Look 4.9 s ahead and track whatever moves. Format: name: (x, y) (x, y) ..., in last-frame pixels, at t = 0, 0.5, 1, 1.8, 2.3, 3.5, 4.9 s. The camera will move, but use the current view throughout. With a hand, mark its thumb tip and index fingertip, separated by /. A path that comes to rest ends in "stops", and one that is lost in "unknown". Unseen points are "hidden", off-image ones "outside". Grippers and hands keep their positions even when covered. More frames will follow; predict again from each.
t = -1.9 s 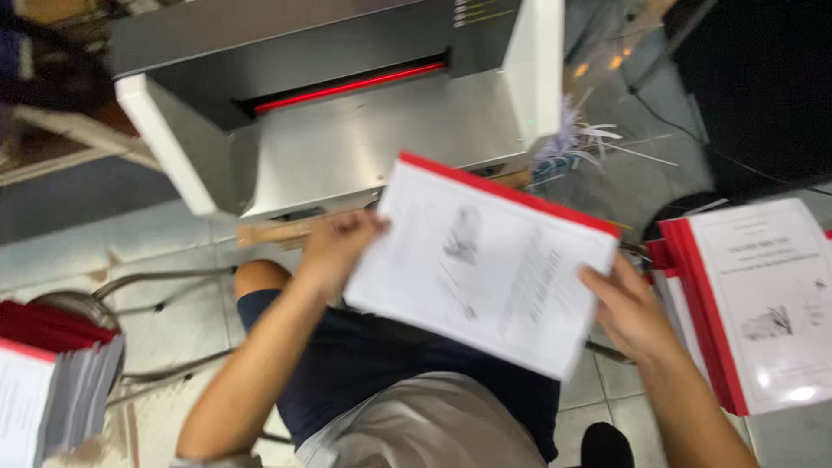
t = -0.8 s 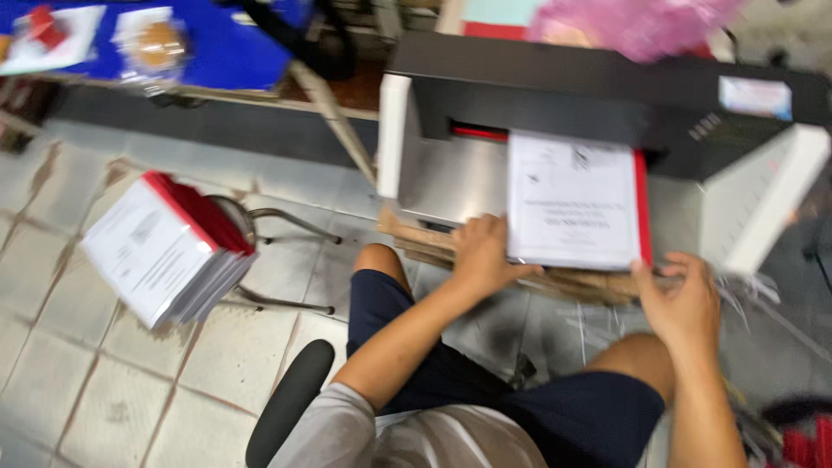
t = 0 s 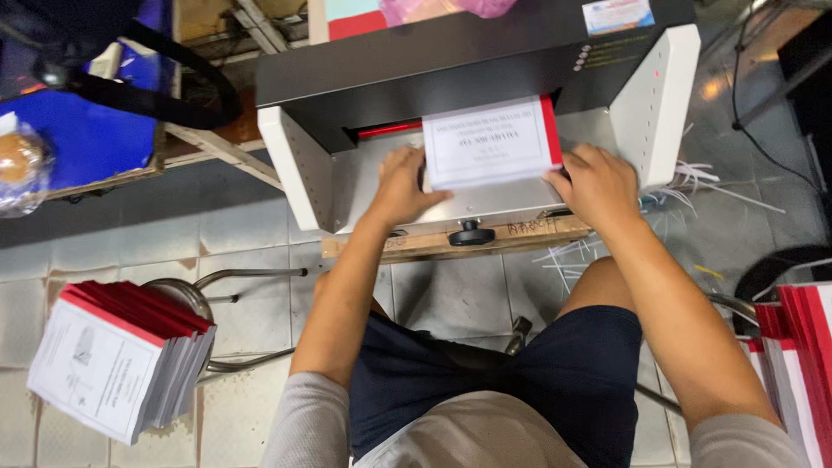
white booklets with red spines: (490, 135) (490, 108) (486, 101) (482, 102) (482, 113) stops
left hand: (448, 198)/(431, 149) (450, 126)/(426, 136) (449, 110)/(427, 133) (443, 111)/(426, 133) (418, 193)/(397, 177) (376, 240)/(328, 233) (379, 239)/(327, 231)
right hand: (548, 177)/(561, 162) (537, 108)/(568, 119) (537, 95)/(566, 111) (536, 94)/(566, 122) (575, 173)/(590, 171) (579, 213)/(654, 191) (578, 213)/(654, 192)

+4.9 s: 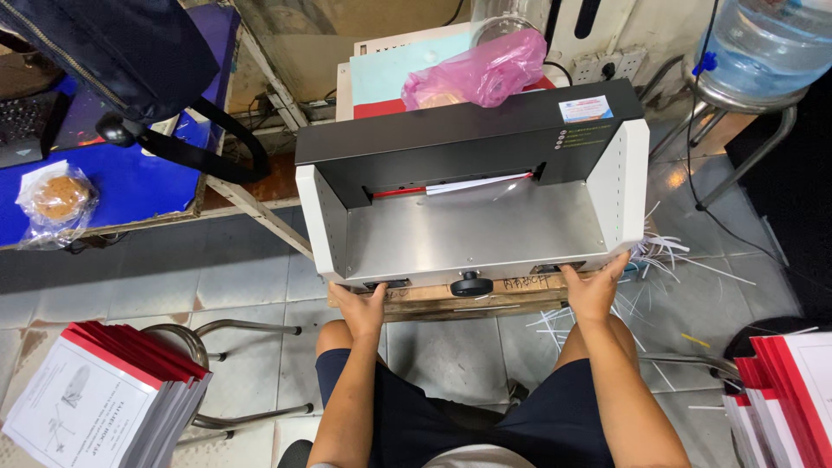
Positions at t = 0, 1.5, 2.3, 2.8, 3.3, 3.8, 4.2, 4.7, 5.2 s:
bunch of white paper trimmings: (478, 186) (478, 186) (478, 186) (478, 186) (476, 187) (472, 201) (495, 212) (577, 272) (654, 214)
left hand: (384, 283)/(336, 272) (383, 290)/(339, 272) (382, 289)/(341, 271) (407, 300)/(388, 283) (494, 215)/(494, 184) (503, 218)/(499, 181) (517, 232)/(527, 206) (608, 292)/(620, 282) (485, 248)/(477, 230)
right hand: (565, 267)/(628, 250) (573, 277)/(617, 245) (577, 277)/(617, 244) (562, 258)/(562, 246) (510, 188)/(534, 182) (511, 216)/(528, 207) (536, 237)/(549, 227) (639, 282)/(613, 277) (688, 162)/(713, 176)

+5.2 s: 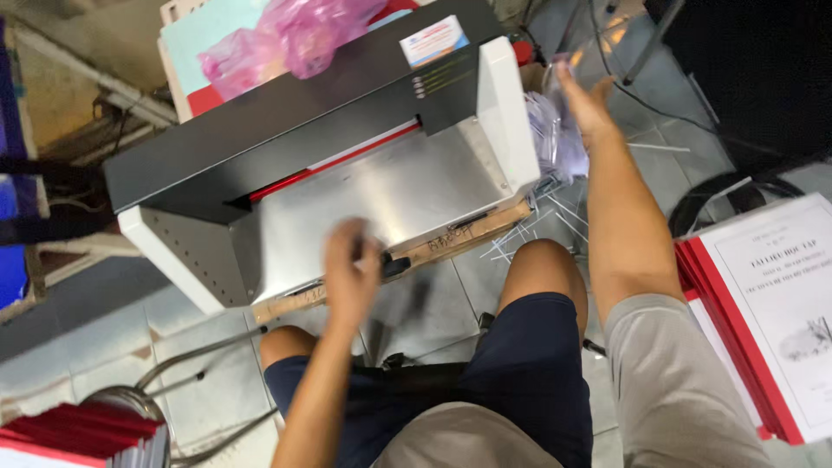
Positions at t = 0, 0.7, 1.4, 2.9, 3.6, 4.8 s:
white booklets with red spines: (364, 144) (370, 151) (361, 157) outside outside hidden
white booklets with red spines: (777, 319) (777, 319) (777, 319) hidden hidden (756, 319)
left hand: (373, 243)/(360, 224) (317, 174)/(297, 189) (326, 188)/(312, 184) outside outside (696, 247)/(662, 224)
right hand: (585, 66)/(615, 75) (410, 169)/(418, 158) (383, 165)/(397, 140) (248, 450)/(232, 407) outside/(55, 439) (776, 385)/(767, 393)

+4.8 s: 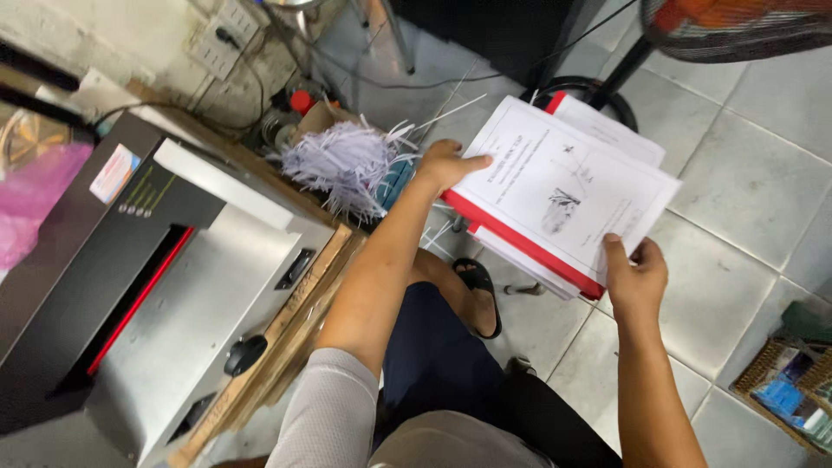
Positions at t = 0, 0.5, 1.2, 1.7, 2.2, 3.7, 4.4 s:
white booklets with red spines: (562, 195) (353, 302) (128, 367) (121, 328) (90, 335) (104, 260) (80, 268)
left hand: (487, 164)/(464, 158) (318, 350)/(293, 309) (200, 391)/(190, 382) (234, 357)/(215, 353) (225, 358)/(216, 357) (150, 271)/(149, 298) (142, 273)/(149, 303)
right hand: (612, 238)/(617, 248) (473, 256)/(474, 232) (244, 300)/(241, 275) (246, 316)/(252, 280) (239, 308)/(229, 249) (199, 205)/(234, 194) (197, 195)/(237, 197)

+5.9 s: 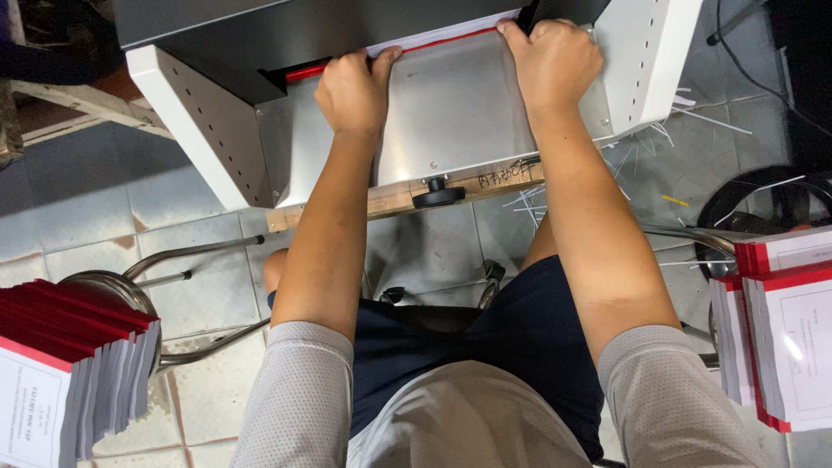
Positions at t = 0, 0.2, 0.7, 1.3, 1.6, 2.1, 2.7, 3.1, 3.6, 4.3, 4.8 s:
white booklets with red spines: (442, 32) (450, 27) (451, 28) (444, 39) (418, 99) stops
left hand: (399, 48)/(370, 70) (401, 49)/(371, 72) (397, 52)/(372, 77) (400, 56)/(366, 72) (332, 221)/(264, 231) (336, 210)/(260, 206) stops
right hand: (501, 26)/(540, 56) (505, 21)/(541, 55) (507, 19)/(542, 53) (499, 28)/(534, 47) (590, 160)/(651, 145) (553, 165)/(646, 137) stops

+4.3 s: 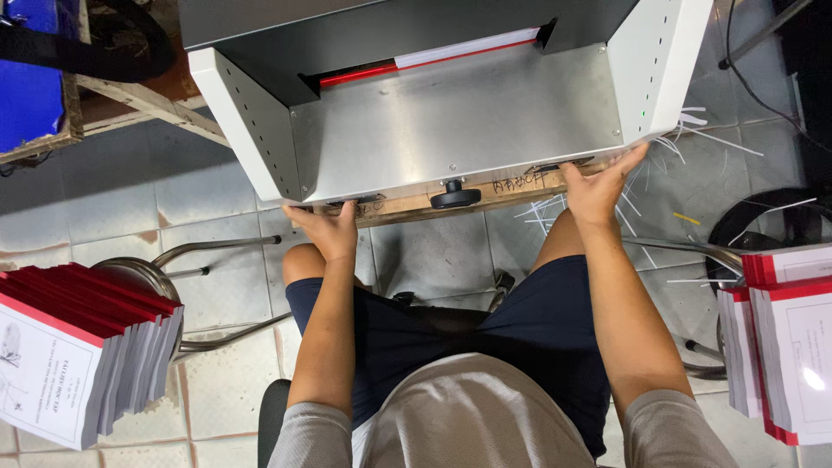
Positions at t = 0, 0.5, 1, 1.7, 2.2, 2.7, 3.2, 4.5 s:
bunch of white paper trimmings: hidden hidden (461, 68) (461, 68) (461, 68) (461, 68) (461, 68) (474, 117)
left hand: (351, 200)/(284, 194) (350, 200)/(285, 193) (351, 198)/(285, 192) (358, 199)/(291, 193) (358, 201)/(295, 192) (356, 203)/(298, 193) (355, 205)/(299, 194) (486, 134)/(487, 93)
right hand: (564, 162)/(647, 142) (564, 163)/(645, 141) (563, 163)/(644, 141) (554, 168)/(632, 133) (557, 173)/(631, 132) (560, 177)/(627, 129) (562, 175)/(626, 129) (499, 139)/(509, 95)

